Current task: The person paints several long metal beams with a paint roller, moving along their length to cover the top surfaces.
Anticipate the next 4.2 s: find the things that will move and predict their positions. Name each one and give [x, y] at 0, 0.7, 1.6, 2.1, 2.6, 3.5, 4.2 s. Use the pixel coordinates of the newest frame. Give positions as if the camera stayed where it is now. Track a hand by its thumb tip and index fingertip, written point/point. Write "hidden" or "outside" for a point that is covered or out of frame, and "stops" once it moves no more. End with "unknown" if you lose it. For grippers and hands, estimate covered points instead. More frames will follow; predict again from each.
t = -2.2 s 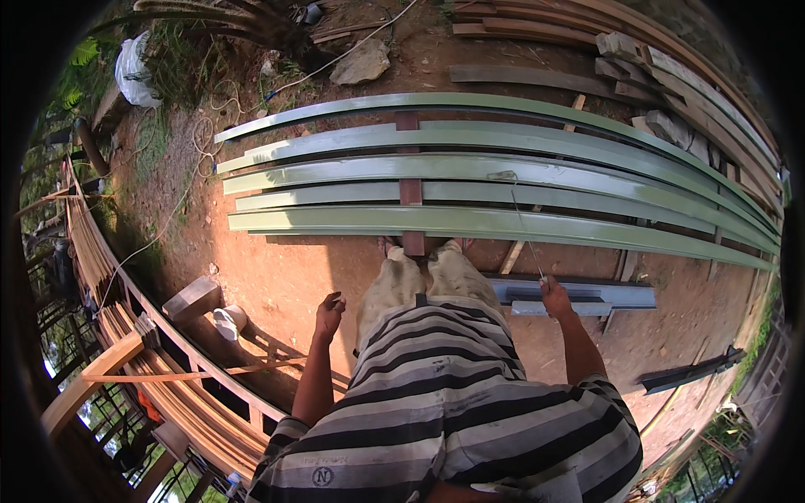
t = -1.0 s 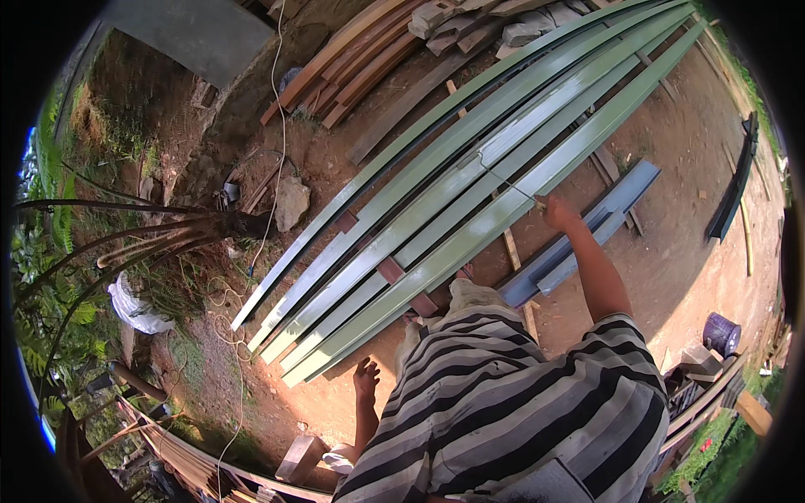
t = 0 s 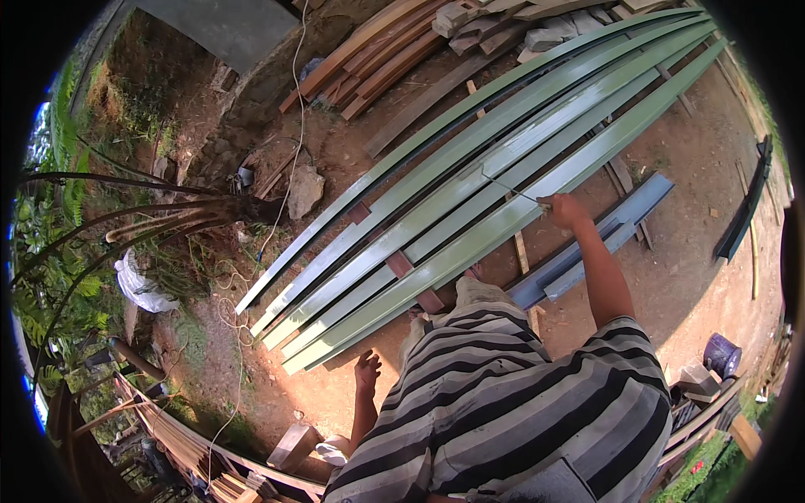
long-handled paint roller: [516, 191] [474, 222] [374, 290] [400, 248] [421, 222] [542, 129] [447, 177]
left hand: [375, 357]/[371, 352] [383, 412]/[383, 406] [382, 474]/[399, 454] [384, 464]/[400, 445] [409, 457]/[425, 438] [427, 462]/[444, 442] unknown
right hand: [552, 213]/[541, 201] [503, 253]/[501, 242] [406, 281]/[393, 277] [434, 227]/[423, 229] [460, 203]/[447, 207] [559, 116]/[561, 111] [486, 147]/[473, 150]

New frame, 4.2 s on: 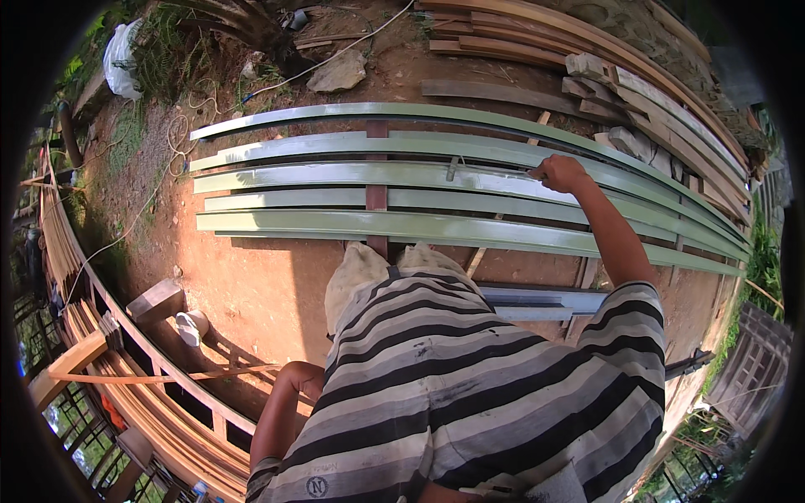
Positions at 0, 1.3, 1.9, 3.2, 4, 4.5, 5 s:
long-handled paint roller: [501, 172] [486, 171] [451, 167] [407, 200] [383, 221] [430, 224] [466, 235]
right hand: [550, 182]/[538, 173] [543, 184]/[531, 172] [505, 184]/[495, 174] [439, 234]/[436, 215] [391, 271]/[397, 255] [436, 278]/[442, 264] [475, 282]/[486, 286]

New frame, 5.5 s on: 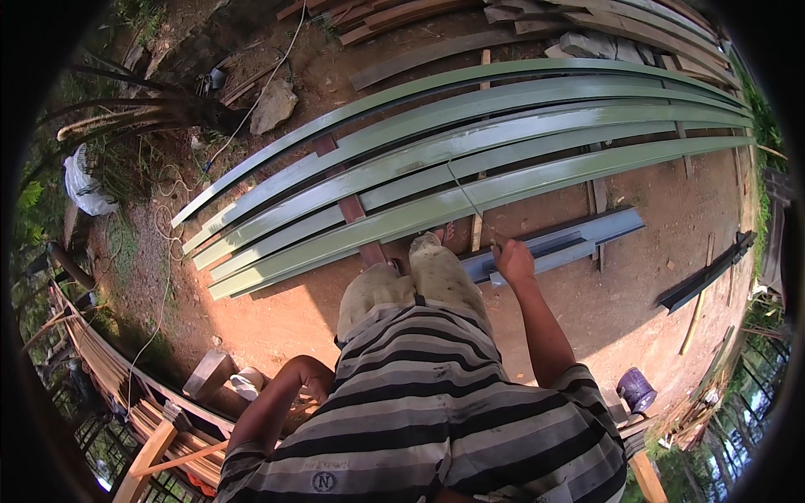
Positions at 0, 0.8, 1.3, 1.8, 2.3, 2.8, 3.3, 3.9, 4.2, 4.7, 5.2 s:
long-handled paint roller: [474, 207] [425, 198] [436, 198] [486, 180] [467, 191] [450, 193] [452, 195] [430, 192] [426, 208] [423, 205] [492, 184]
left hand: [327, 416]/[346, 407] [331, 394]/[348, 387] [312, 338]/[334, 337] [363, 335]/[381, 333] [374, 355]/[394, 347] [341, 343]/[359, 340] [351, 355]/[371, 349] [355, 367]/[367, 363] [361, 395]/[383, 399] [374, 396]/[385, 403] [390, 358]/[392, 367]
right hand: [498, 249]/[501, 237] [468, 268]/[460, 242] [465, 241]/[461, 226] [513, 226]/[513, 213] [489, 232]/[489, 221] [476, 232]/[476, 221] [476, 233]/[477, 218] [481, 242]/[469, 224] [481, 259]/[467, 243] [473, 258]/[466, 233] [521, 249]/[518, 236]

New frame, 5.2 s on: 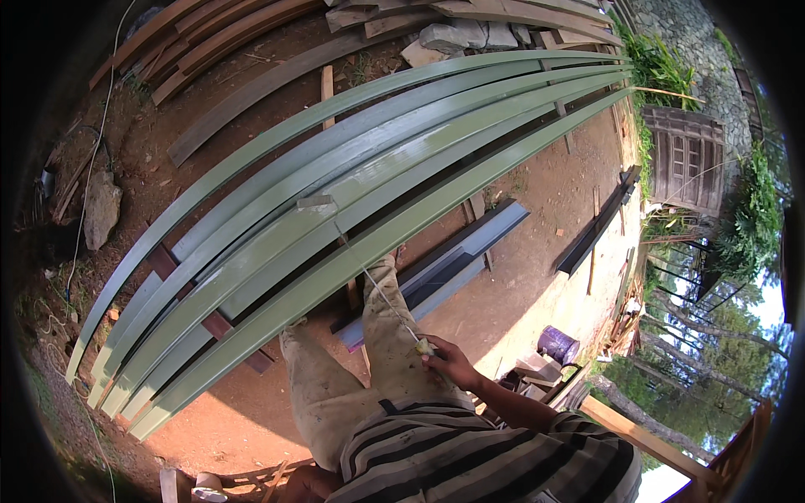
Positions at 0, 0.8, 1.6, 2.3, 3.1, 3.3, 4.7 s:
long-handled paint roller: [372, 282] [465, 203] [455, 218] [444, 236] [420, 254] [369, 270] [414, 198]
left hand: [330, 478]/[334, 480] [330, 348]/[317, 337] [326, 346]/[318, 340] [324, 355]/[317, 349] [311, 354]/[300, 345] [309, 351]/[297, 343] [303, 343]/[292, 332]
right hand: [424, 358]/[416, 339] [464, 237]/[464, 240] [437, 279]/[451, 264] [437, 311]/[445, 292] [429, 327]/[430, 310] [409, 347]/[408, 328] [375, 262]/[395, 241]

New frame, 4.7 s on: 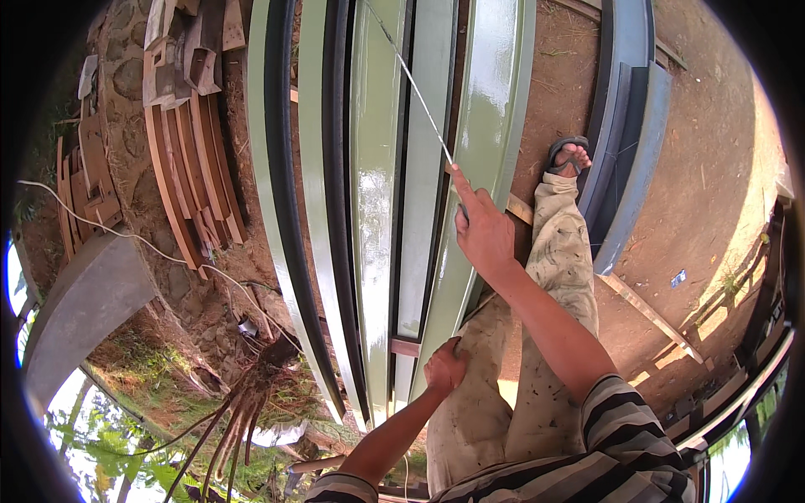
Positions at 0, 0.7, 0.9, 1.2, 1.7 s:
long-handled paint roller: [421, 101] outside outside outside outside
left hand: [465, 353]/[456, 340] [487, 337]/[473, 327] [497, 316]/[479, 305] [543, 165]/[507, 157] [633, 57]/[580, 34]
right hand: [467, 224]/[459, 179] [470, 31]/outside [504, 108]/[484, 46] outside outside

